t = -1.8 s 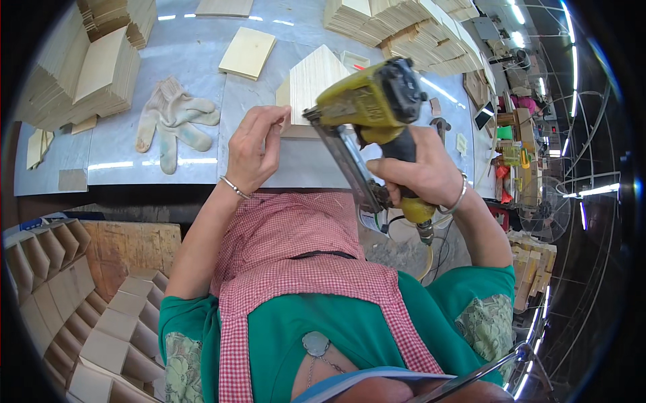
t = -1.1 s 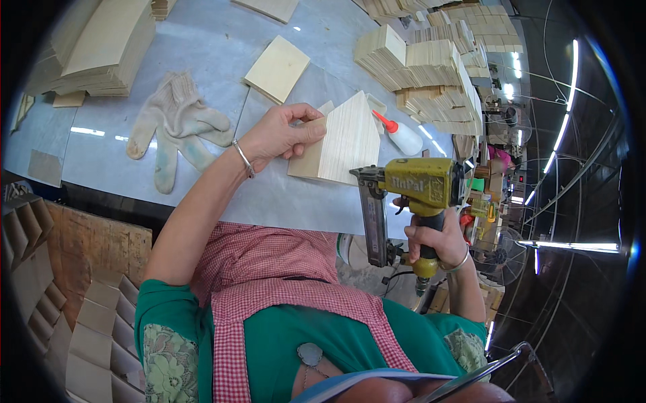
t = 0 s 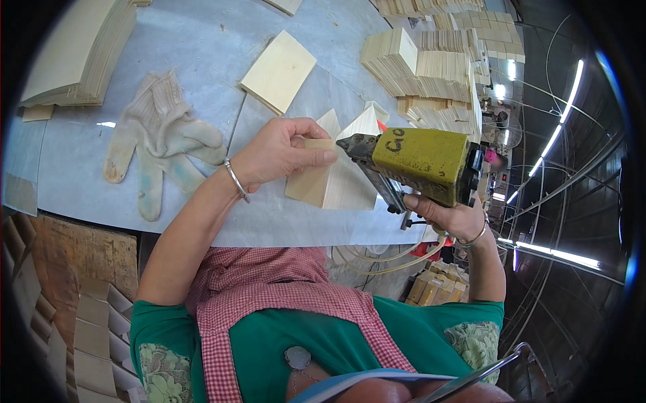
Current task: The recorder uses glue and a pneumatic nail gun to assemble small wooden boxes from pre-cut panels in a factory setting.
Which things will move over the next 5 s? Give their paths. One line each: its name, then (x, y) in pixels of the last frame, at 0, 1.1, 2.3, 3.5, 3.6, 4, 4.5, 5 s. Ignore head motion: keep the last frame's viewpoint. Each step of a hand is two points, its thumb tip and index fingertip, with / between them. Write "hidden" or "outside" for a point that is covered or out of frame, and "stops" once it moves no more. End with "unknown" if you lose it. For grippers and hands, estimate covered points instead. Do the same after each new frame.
yellow pneumatic nail gun: (414, 171) (416, 172) (414, 173) (414, 214) (433, 213) (441, 220) (406, 235) (391, 237)
left hand: (337, 157)/(331, 145) (334, 156)/(329, 146) (332, 156)/(320, 127) (331, 153)/(318, 128) (330, 153)/(320, 128) (337, 172)/(332, 154) (376, 251)/(375, 217) (365, 243)/(367, 216)
right hand: (405, 203)/(410, 182) (408, 201)/(411, 176) (417, 201)/(415, 180) (423, 248)/(423, 211) (420, 241)/(425, 211) (439, 225)/(429, 212) (411, 236)/(399, 227) (399, 237)/(387, 229)

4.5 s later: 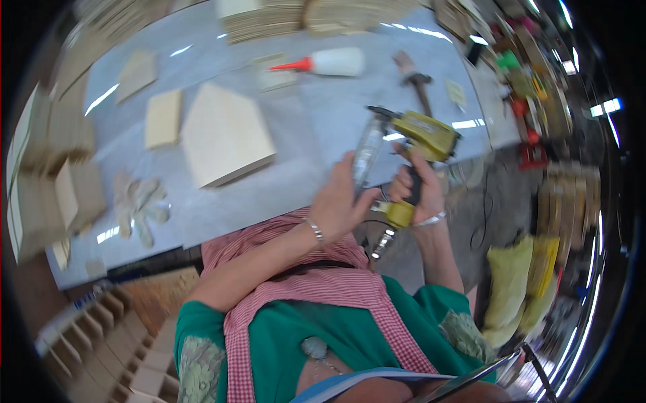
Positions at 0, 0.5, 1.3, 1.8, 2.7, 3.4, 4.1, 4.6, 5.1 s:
yellow pneumatic nail gun: (409, 153) (410, 164) (461, 207) (441, 248) (436, 260) (475, 206) (461, 181) stops
copper-colored nail strip: hidden hidden hidden hidden (396, 60) (416, 71) (448, 140) (453, 161) (455, 191)
left hand: (374, 192)/(350, 153) (373, 187)/(356, 156) (397, 128)/(392, 120) (382, 57)/(383, 55) (388, 58)/(385, 54) (410, 75)/(405, 76) (445, 151)/(440, 150) (439, 157)/(445, 159) (442, 178)/(445, 185)
right hand: (418, 151)/(398, 148) (417, 160)/(399, 158) (462, 204)/(454, 202) (441, 241)/(438, 247) (437, 252)/(435, 258) (479, 203)/(473, 192) (465, 183)/(450, 166) (459, 185)/(443, 167) (459, 186)/(443, 167)

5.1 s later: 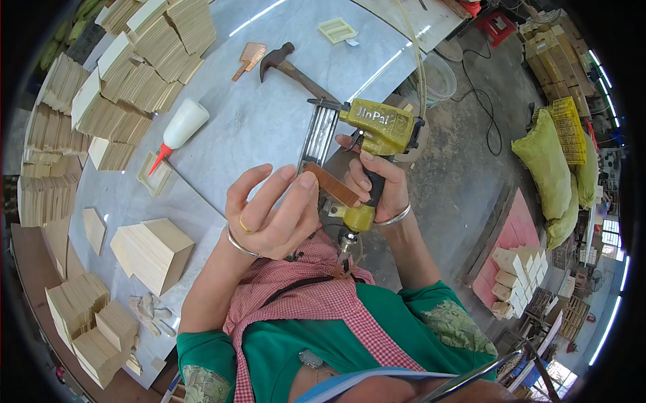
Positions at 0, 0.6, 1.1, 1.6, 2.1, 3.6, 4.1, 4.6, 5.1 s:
yellow pneumatic nail gun: (365, 147) (357, 153) (352, 156) (345, 156) (299, 167) (137, 219) (138, 217) (142, 257) (139, 270)
copper-colored nail strip: (331, 184) (315, 135) (307, 134) (300, 132) (267, 136) hidden hidden hidden hidden
left hand: (301, 184)/(307, 192) (309, 152)/(301, 146) (303, 154)/(304, 138) (295, 147)/(283, 136) (245, 234)/(239, 217) (167, 277)/(157, 274) stops
right hand: (366, 152)/(340, 140) (359, 160)/(332, 146) (354, 161)/(327, 149) (347, 159)/(321, 149) (320, 152)/(289, 153) (154, 241)/(148, 225) (154, 236)/(145, 223) (147, 283)/(135, 259) (146, 293)/(130, 270)

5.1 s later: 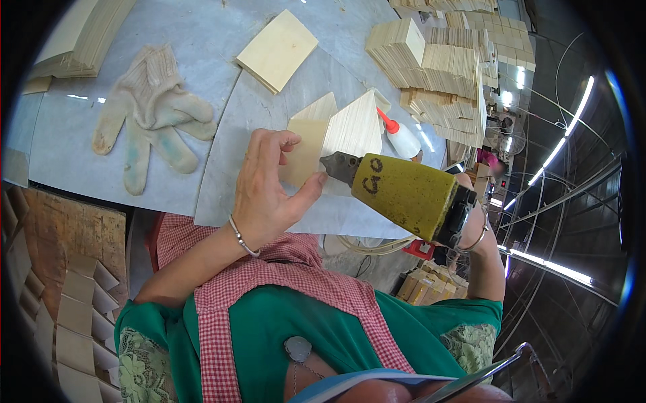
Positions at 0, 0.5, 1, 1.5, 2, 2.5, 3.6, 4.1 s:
yellow pneumatic nail gun: (404, 195) (425, 193) (389, 185) (392, 198) (392, 198) (392, 198) (392, 198) (385, 189)
house-shaped wooden box: (331, 143) (339, 146) (357, 147) (352, 129) (363, 146) (367, 147) (366, 144) (372, 147)
left hand: (315, 177)/(298, 138) (313, 177)/(300, 148) (322, 193)/(323, 140) (299, 123)/(329, 86) (331, 166)/(355, 154) (332, 162)/(350, 153) (336, 152)/(354, 147) (345, 161)/(359, 153)
right hand: (412, 232)/(416, 194) (411, 206)/(417, 198) (374, 193)/(396, 188) (351, 154)/(349, 135) (340, 159)/(333, 146) (340, 157)/(334, 144) (338, 156)/(334, 143) (367, 205)/(389, 196)

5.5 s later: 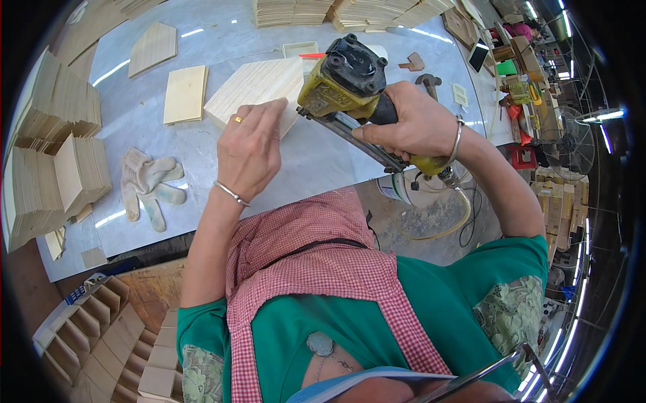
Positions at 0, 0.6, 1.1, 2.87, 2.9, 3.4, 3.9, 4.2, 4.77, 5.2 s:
yellow pneumatic nail gun: (358, 106) (338, 128) (335, 129) hidden hidden hidden hidden hidden (403, 113) (403, 113)
house-shaped wooden box: (260, 96) (262, 102) (263, 101) (262, 152) (261, 165) (190, 310) hidden hidden outside hidden
left hand: (273, 123)/(282, 104) (252, 123)/(272, 96) (254, 125)/(273, 97) (191, 186)/(204, 139) (204, 200)/(208, 148) outside/(144, 389) (189, 402)/(157, 373) (199, 390)/(174, 366) (195, 320)/(185, 303) (182, 123)/(159, 116)
right hand: (360, 136)/(370, 128) (343, 171)/(348, 154) (343, 173)/(349, 155) (381, 84)/(373, 82) (369, 73)/(356, 79) (174, 292)/(117, 250) unknown

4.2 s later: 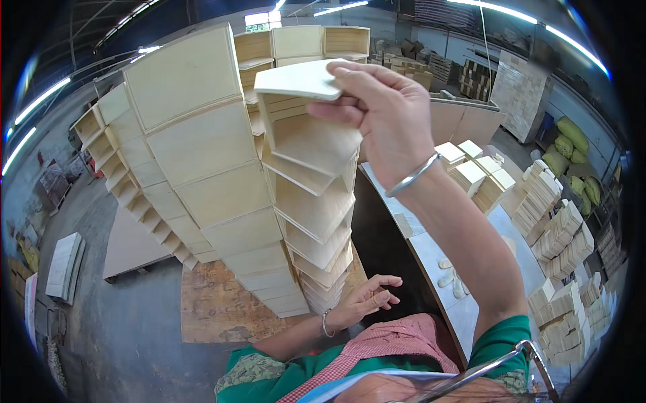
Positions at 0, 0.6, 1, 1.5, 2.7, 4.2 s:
house-shaped wooden box: (308, 113) (411, 269) hidden hidden hidden hidden
square wooden panel: hidden (547, 291) (547, 291) (547, 291) (488, 357) (517, 330)
rectangular wooden panel: (503, 281) (503, 281) (503, 281) (503, 281) (485, 283) (495, 334)
left hand: (387, 292)/(399, 280) (410, 304)/(415, 299) (485, 288)/(485, 273) (536, 299)/(541, 280) (485, 290)/(481, 265) (485, 331)/(486, 326)
right hand: (344, 70)/(332, 68) (455, 270)/(451, 263) (525, 342)/(523, 341) (519, 334)/(518, 334) (489, 366)/(487, 366) (526, 336)/(523, 335)

